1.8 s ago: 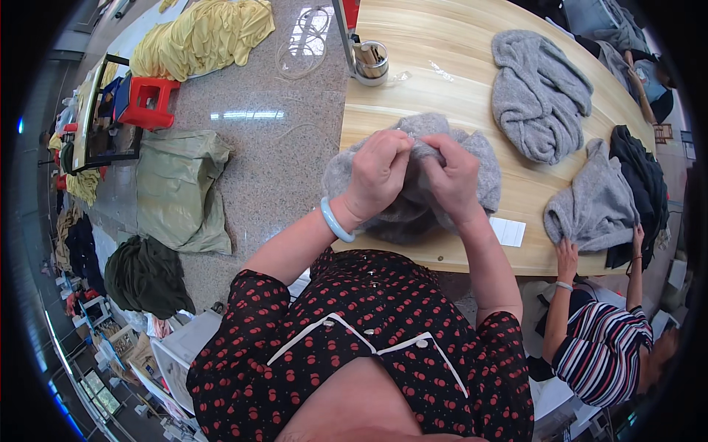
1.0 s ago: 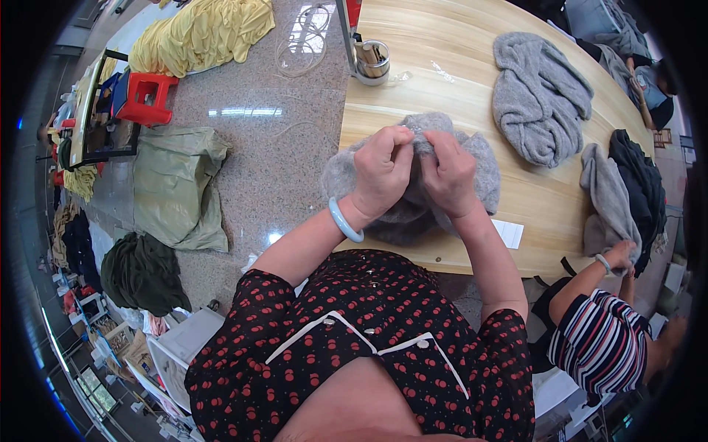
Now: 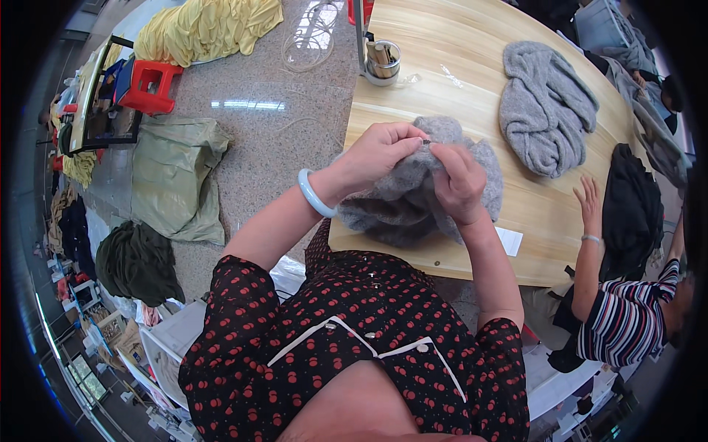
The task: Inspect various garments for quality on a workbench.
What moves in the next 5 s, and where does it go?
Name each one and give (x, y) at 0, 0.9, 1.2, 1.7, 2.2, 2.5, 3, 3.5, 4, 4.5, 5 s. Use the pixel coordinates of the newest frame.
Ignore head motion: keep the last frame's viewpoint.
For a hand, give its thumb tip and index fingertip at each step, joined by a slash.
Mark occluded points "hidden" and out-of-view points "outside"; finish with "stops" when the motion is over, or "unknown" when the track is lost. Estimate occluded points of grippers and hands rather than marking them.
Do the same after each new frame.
gray fuzzy knit cardigan: (409, 190) (413, 186) (416, 195) (404, 206) (405, 208) (409, 195) (415, 197) (407, 201) stops
left hand: (418, 141)/(430, 145) (361, 199)/(359, 204) (372, 227)/(378, 227) (409, 170)/(414, 165) (406, 167)/(406, 164) (376, 158)/(393, 156) (393, 163)/(408, 158) (409, 155)/(414, 149) (393, 175)/(400, 167) (389, 169)/(401, 157) (395, 166)/(402, 159)
right hand: (445, 163)/(436, 144) (461, 181)/(459, 168) (470, 226)/(467, 215) (429, 184)/(428, 173) (415, 172)/(417, 167) (445, 192)/(450, 172) (473, 184)/(472, 161) (434, 172)/(428, 157) (415, 174)/(410, 158) (425, 170)/(410, 152) (417, 168)/(411, 155)

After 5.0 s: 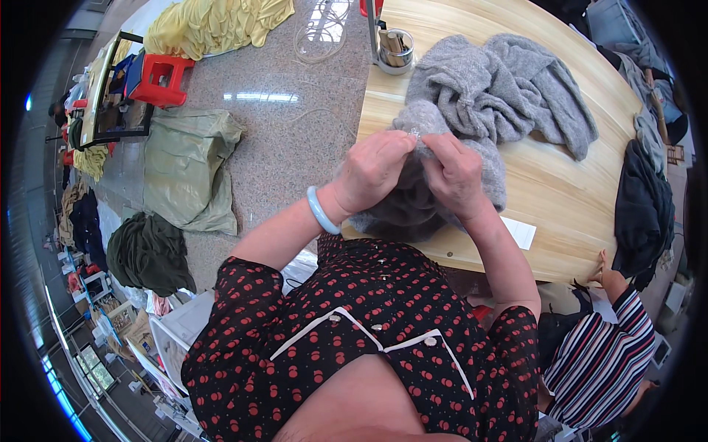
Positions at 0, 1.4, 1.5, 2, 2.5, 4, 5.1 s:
gray fuzzy knit cardigan: (416, 188) (409, 180) (408, 184) (404, 177) (332, 208) hidden hidden
gray fuzzy knit cardigan: (500, 91) (500, 91) (500, 91) (500, 91) (500, 91) (482, 132) (453, 165)
left hand: (409, 151)/(417, 143) (382, 232)/(382, 226) (397, 237)/(396, 229) (390, 201)/(380, 173) (266, 261)/(270, 250) (392, 129)/(408, 142) (396, 161)/(384, 137)
right hand: (431, 154)/(425, 140) (418, 176)/(428, 155) (402, 151)/(415, 125) (418, 170)/(407, 154) (409, 176)/(402, 169) (396, 221)/(390, 202) (478, 127)/(478, 134)

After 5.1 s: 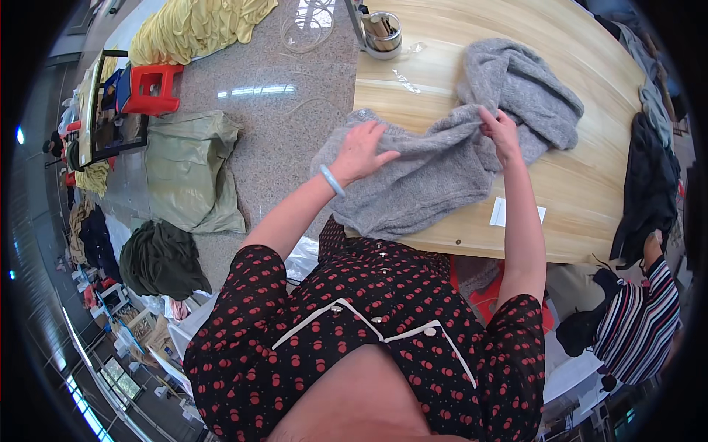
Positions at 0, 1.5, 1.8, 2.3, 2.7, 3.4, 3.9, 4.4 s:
gray fuzzy knit cardigan: (454, 155) (470, 145) (485, 162) (555, 210) (564, 249) (547, 228) (486, 218) (441, 202)
left hand: (394, 152)/(379, 127) (430, 99)/(438, 94) (443, 75)/(443, 73) (414, 77)/(404, 68) (499, 174)/(499, 153) (571, 95)/(578, 132) (493, 155)/(525, 134) (383, 163)/(380, 171)
right hand: (478, 109)/(479, 116) (455, 209)/(457, 199) (539, 239)/(547, 219) unknown

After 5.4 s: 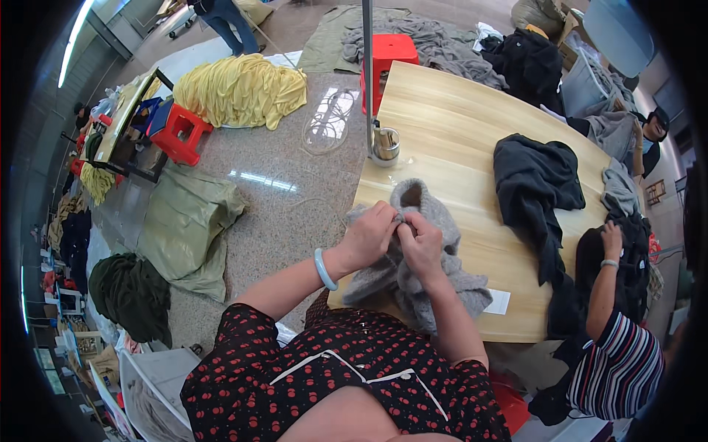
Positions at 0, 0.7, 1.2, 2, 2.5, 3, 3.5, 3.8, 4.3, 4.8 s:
gray fuzzy knit cardigan: (412, 263) (419, 250) (457, 263) (448, 241) (424, 255) (404, 256) (402, 260) stops
left hand: (395, 223)/(393, 219) (319, 171)/(324, 166) (388, 202)/(387, 201) (402, 210)/(411, 204) (399, 207)/(406, 206) (406, 214)/(413, 209) (387, 229)/(393, 219) (384, 225)/(393, 220) (388, 222)/(392, 219) (392, 213)/(394, 212)
right hand: (403, 224)/(401, 222) (479, 235)/(473, 218) (567, 231)/(573, 212) (554, 187)/(557, 182) (494, 289)/(487, 275) (421, 222)/(420, 213) (406, 229)/(403, 218) (408, 223)/(400, 209) (409, 224)/(404, 215) (408, 217)/(405, 209)

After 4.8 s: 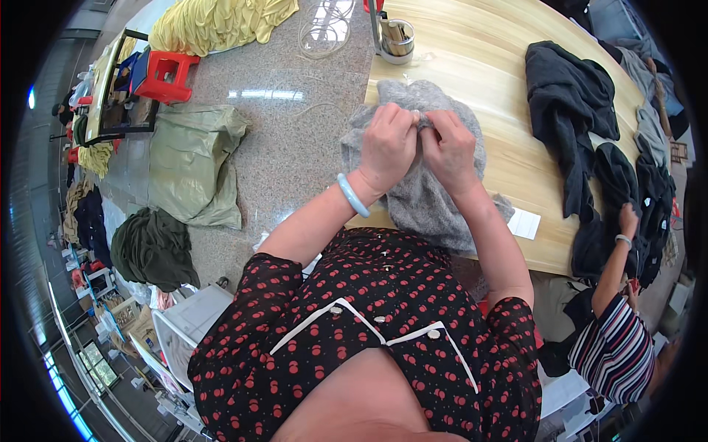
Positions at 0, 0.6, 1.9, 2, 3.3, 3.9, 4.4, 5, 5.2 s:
gray fuzzy knit cardigan: (424, 182) (424, 174) (440, 177) (440, 176) (433, 166) (458, 174) (443, 183) (449, 166) (453, 171)
left hand: (411, 122)/(413, 121) (412, 131)/(417, 121) (422, 146)/(436, 132) (424, 146)/(435, 130) (388, 145)/(392, 146) (452, 128)/(455, 128) (431, 124)/(439, 120) (425, 133)/(437, 125) (429, 121)/(440, 116)
right hand: (431, 126)/(426, 116) (442, 143)/(436, 128) (482, 109)/(471, 78) (482, 107)/(472, 75) (481, 149)/(477, 132) (462, 134)/(463, 122) (441, 138)/(440, 128) (507, 146)/(504, 131) (519, 143)/(513, 125)

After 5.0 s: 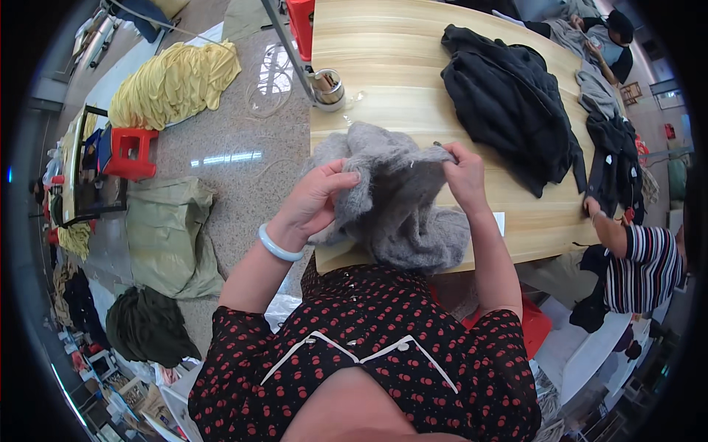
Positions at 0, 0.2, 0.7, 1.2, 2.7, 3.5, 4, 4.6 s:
gray fuzzy knit cardigan: (393, 197) (394, 200) (379, 201) (377, 201) (375, 206) (374, 197) (379, 198) (385, 200)
left hand: (359, 174)/(370, 164) (360, 162)/(370, 155) (357, 153)/(362, 149) (362, 159)/(367, 150) (347, 169)/(351, 161) (354, 180)/(355, 167) (349, 191)/(357, 189) (355, 198)/(356, 196)
right hand: (446, 160)/(440, 147) (452, 155)/(441, 141) (415, 168)/(400, 151) (398, 174)/(380, 157) (380, 165)/(364, 153) (385, 156)/(383, 140) (410, 158)/(401, 147) (445, 177)/(435, 164)

